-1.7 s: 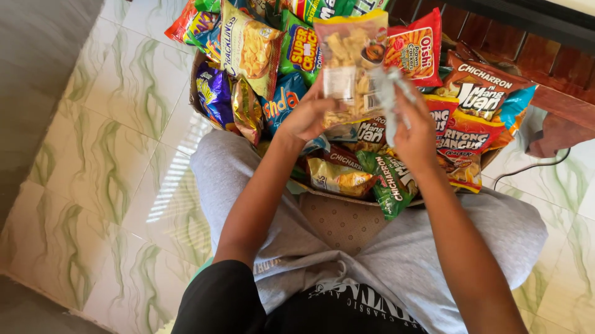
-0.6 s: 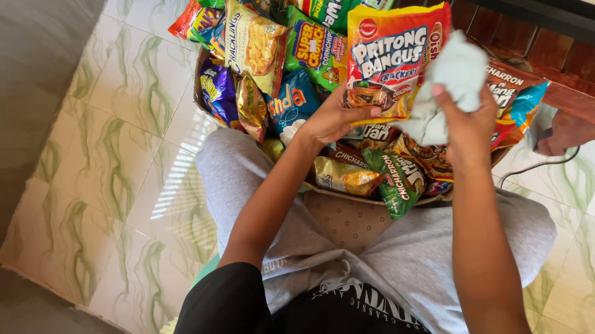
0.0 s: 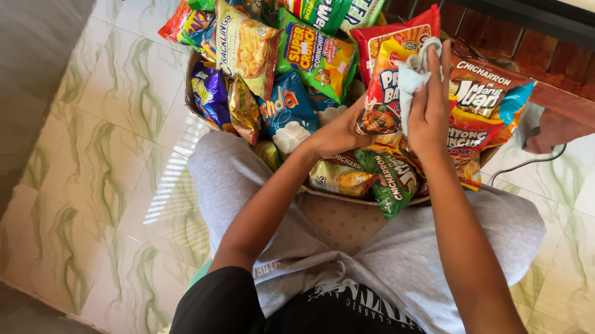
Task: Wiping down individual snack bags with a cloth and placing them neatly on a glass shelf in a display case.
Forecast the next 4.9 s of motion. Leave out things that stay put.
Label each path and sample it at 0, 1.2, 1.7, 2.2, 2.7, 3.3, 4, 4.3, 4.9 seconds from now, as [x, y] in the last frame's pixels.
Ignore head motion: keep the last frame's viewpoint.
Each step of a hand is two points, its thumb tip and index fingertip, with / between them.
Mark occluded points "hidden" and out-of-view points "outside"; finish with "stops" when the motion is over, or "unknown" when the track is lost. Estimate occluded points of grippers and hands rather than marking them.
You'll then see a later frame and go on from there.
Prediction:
red and yellow Pritong Bangus cracker bag: [389, 91] [396, 76] [390, 129] [402, 123] [407, 121] [407, 120] [376, 71] [394, 72] [335, 53]
pale blue wiping cloth: [416, 79] [388, 102] [416, 89] [442, 93] [449, 100] [459, 93] [458, 90] [387, 100] [371, 116]
left hand: [375, 145]/[385, 88] [368, 150]/[382, 126] [375, 160]/[392, 104] [375, 158]/[396, 111] [374, 160]/[396, 108] [373, 158]/[396, 106] [375, 121]/[358, 66] [375, 138]/[385, 99] [335, 68]/[339, 64]
right hand: [422, 84]/[432, 46] [366, 118]/[373, 83] [401, 89]/[423, 78] [436, 79]/[445, 76] [461, 70]/[440, 65] [478, 71]/[460, 72] [486, 75]/[470, 67] [385, 93]/[402, 57] [343, 148]/[321, 116]

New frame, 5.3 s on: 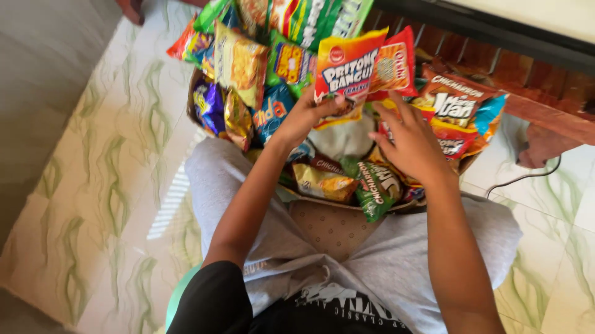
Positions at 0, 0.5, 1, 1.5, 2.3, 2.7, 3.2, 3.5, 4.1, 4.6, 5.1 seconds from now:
red and yellow Pritong Bangus cracker bag: [348, 76] [468, 46] outside outside hidden hidden hidden hidden hidden hidden hidden
red and yellow Pritong Bangus cracker bag: [409, 119] [409, 119] [409, 119] [409, 119] [409, 119] [409, 119] [409, 119] [409, 119] [433, 123] [422, 115] [407, 88]
pale blue wiping cloth: [342, 137] [342, 137] [342, 137] [342, 137] [342, 137] [358, 137] [440, 118] [415, 130] [469, 138] [458, 139] [391, 117]
left hand: [341, 100]/[342, 81] [459, 70]/[453, 47] [460, 21]/outside outside [411, 93]/[426, 53] [366, 122]/[372, 101] [389, 145]/[397, 130] [400, 180]/[410, 167] [393, 136]/[398, 118] [365, 116]/[377, 120] [358, 114]/[371, 108]
right hand: [372, 136]/[377, 103] [493, 56]/[511, 41] [458, 55]/[468, 43] [463, 52]/[477, 33] [426, 85]/[427, 72] [359, 151]/[367, 121] [446, 107]/[450, 86] [412, 149]/[420, 106] [451, 116]/[466, 97] [463, 99]/[473, 95] [383, 136]/[398, 100]

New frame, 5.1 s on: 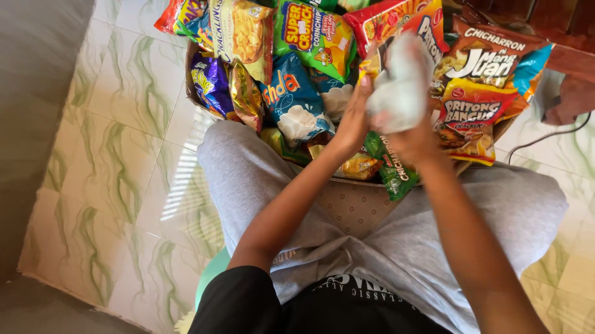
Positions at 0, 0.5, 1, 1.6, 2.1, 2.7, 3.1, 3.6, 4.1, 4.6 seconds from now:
red and yellow Pritong Bangus cracker bag: [420, 46] [386, 75] [401, 77] [435, 82] [419, 83] [393, 104] [406, 115] [415, 107] [408, 81] [388, 47]
pale blue wiping cloth: [402, 83] [411, 74] [448, 74] [496, 36] [507, 61] [404, 65] [437, 60] [468, 66] [489, 69] [367, 77]
left hand: [362, 81]/[378, 72] [357, 85]/[378, 75] [361, 82]/[383, 71] [409, 154]/[428, 109] [406, 131]/[406, 86] [383, 136]/[394, 93] [389, 149]/[406, 91] [385, 151]/[405, 91] [382, 133]/[390, 75] [382, 116]/[384, 90]
right hand: [392, 109]/[410, 64] [396, 84]/[414, 51] [474, 52]/[447, 44] [481, 46]/[461, 39] [497, 50]/[499, 43] [414, 64]/[421, 38] [463, 49]/[446, 57] [481, 53]/[467, 42] [512, 46]/[501, 56] [362, 99]/[366, 66]

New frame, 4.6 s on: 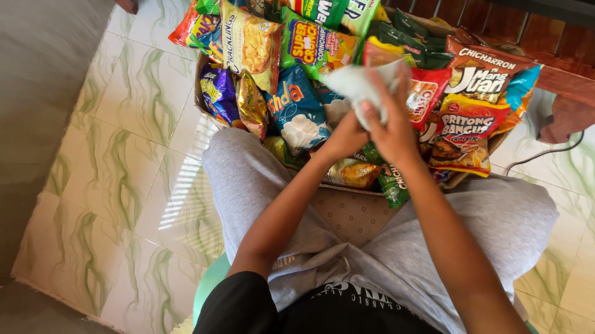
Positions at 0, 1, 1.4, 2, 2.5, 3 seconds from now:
red and yellow Pritong Bangus cracker bag: [383, 60] [368, 58] [402, 68] [365, 58] [397, 100] [421, 97]
pale blue wiping cloth: [365, 86] [404, 73] [408, 132] [406, 56] [437, 70] [479, 69]
left hand: [377, 126]/[378, 101] [342, 74]/[344, 55] [364, 97]/[351, 64] [366, 104]/[345, 54] [382, 143]/[385, 85] [387, 124]/[394, 92]
right hand: [359, 108]/[364, 77] [445, 64]/[409, 56] [397, 101]/[400, 80] [416, 86]/[419, 54] [429, 73]/[431, 72] [485, 54]/[468, 44]

